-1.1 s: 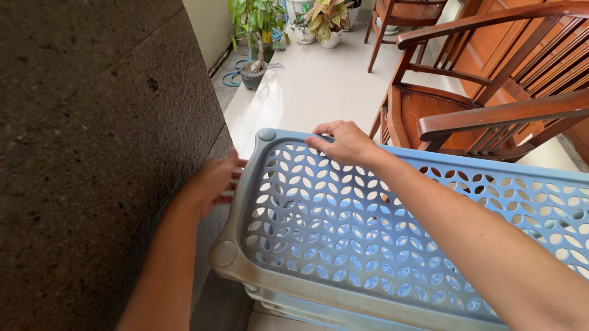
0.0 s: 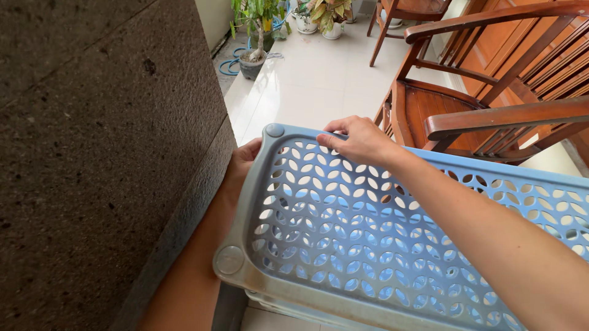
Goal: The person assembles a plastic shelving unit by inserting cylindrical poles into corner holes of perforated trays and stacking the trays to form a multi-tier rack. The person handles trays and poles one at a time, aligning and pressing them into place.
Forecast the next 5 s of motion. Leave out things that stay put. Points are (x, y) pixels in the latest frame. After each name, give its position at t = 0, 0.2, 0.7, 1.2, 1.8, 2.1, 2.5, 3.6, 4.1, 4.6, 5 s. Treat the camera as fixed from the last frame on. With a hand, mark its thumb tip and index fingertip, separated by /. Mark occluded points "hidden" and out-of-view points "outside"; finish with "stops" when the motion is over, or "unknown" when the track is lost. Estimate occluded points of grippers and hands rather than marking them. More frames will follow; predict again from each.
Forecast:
blue perforated plastic tray: (428, 234) (428, 235) (399, 232) (381, 233) (382, 237) (400, 238) (400, 238) (400, 238) (385, 247) (368, 230) (375, 213)
left hand: (277, 158)/(278, 148) (266, 162)/(263, 144) (205, 301)/(206, 275) (196, 304)/(193, 276) (195, 322)/(182, 287) outside/(136, 297) (127, 285)/(130, 228) (503, 192)/(476, 157) outside outside outside
right hand: (319, 141)/(322, 139) (315, 144)/(321, 134) outside/(154, 280) (215, 330)/(166, 278) outside/(150, 267) (35, 313)/(74, 191) (150, 190)/(181, 135) (466, 92)/(458, 89) outside outside outside

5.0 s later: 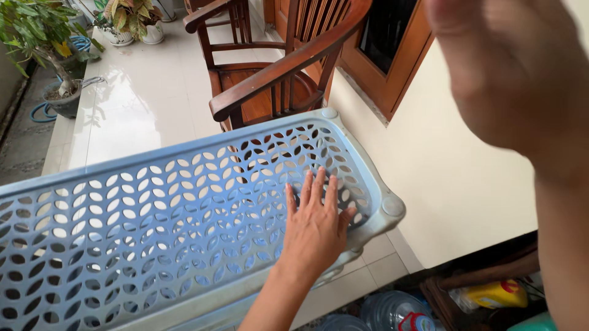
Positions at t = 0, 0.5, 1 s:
blue perforated plastic tray: (179, 219) (170, 219) (182, 200)
left hand: (350, 209)/(329, 177) (343, 211)/(329, 181) (297, 272)/(289, 244)
right hand: (413, 31)/(412, 16) (332, 187)/(340, 139) (340, 179)/(349, 147)

